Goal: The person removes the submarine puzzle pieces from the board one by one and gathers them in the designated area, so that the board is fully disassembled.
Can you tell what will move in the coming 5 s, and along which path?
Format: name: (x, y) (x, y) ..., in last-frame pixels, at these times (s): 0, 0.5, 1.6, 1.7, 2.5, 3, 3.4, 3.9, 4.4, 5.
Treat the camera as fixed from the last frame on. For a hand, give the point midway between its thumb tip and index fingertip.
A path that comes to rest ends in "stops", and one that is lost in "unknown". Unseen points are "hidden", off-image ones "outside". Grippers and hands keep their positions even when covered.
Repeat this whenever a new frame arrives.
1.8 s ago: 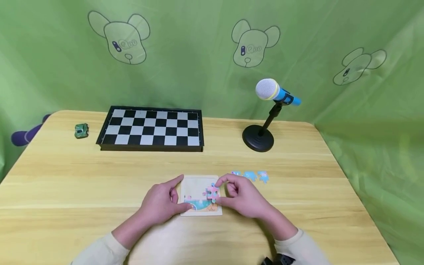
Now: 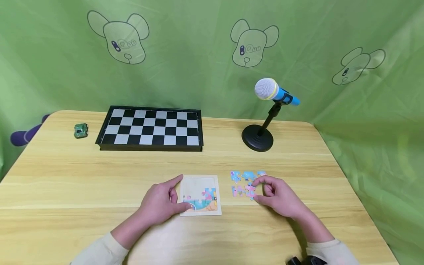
blue and pink puzzle piece: (209, 194) (209, 194) (209, 194) (209, 194) (210, 193) (210, 192) (208, 194) (208, 196) (216, 193) (239, 191)
right hand: (263, 191) (263, 191) (227, 193) (225, 193) (217, 194) (217, 195) (218, 195) (222, 195) (231, 193) (251, 192)

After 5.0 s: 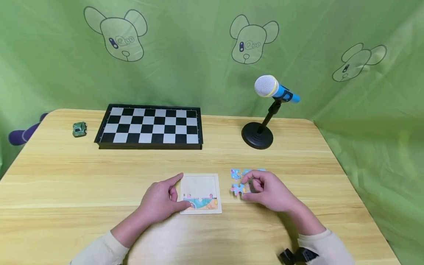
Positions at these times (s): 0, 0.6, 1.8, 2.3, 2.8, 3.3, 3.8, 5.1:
blue and pink puzzle piece: (239, 189) (254, 189) (265, 188) stops
right hand: (251, 190) (267, 190) (278, 188) (265, 184) (241, 185) (215, 189) (200, 195) (200, 199)

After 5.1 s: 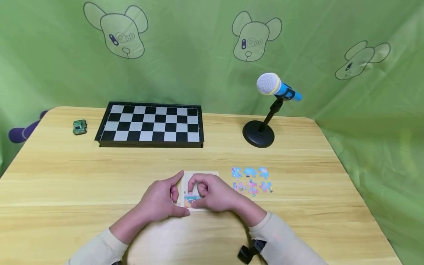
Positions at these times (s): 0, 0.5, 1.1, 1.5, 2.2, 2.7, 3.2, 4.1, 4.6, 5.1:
orange and blue corner puzzle piece: (189, 200) (189, 200) (189, 198) (197, 199) (229, 198) (239, 203) (239, 205) hidden hidden hidden
right hand: (201, 198) (201, 199) (203, 199) (212, 199) (242, 199) (251, 203) (252, 206) (221, 199) (211, 198) (213, 199)

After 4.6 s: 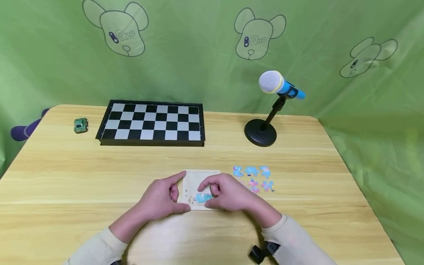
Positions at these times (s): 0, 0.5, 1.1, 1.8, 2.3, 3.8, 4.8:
turquoise puzzle piece: (202, 198) (203, 199) (205, 198) (206, 198) (207, 198) (258, 206) (258, 205)
right hand: (212, 198) (214, 199) (218, 197) (221, 196) (223, 197) (274, 208) (268, 206)

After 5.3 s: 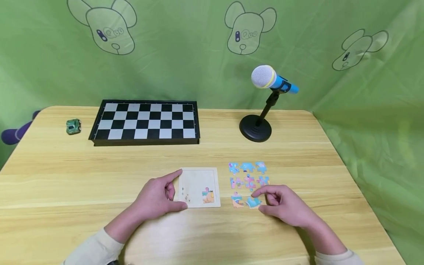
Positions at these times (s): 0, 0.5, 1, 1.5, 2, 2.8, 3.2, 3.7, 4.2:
mostly orange corner puzzle piece: (208, 197) (208, 197) (208, 197) (208, 197) (207, 193) (206, 194) (213, 192) (234, 190) (256, 191)
right hand: (265, 202) (266, 200) (261, 195) (230, 193) (222, 192) (220, 194) (226, 193) (246, 190) (268, 190)

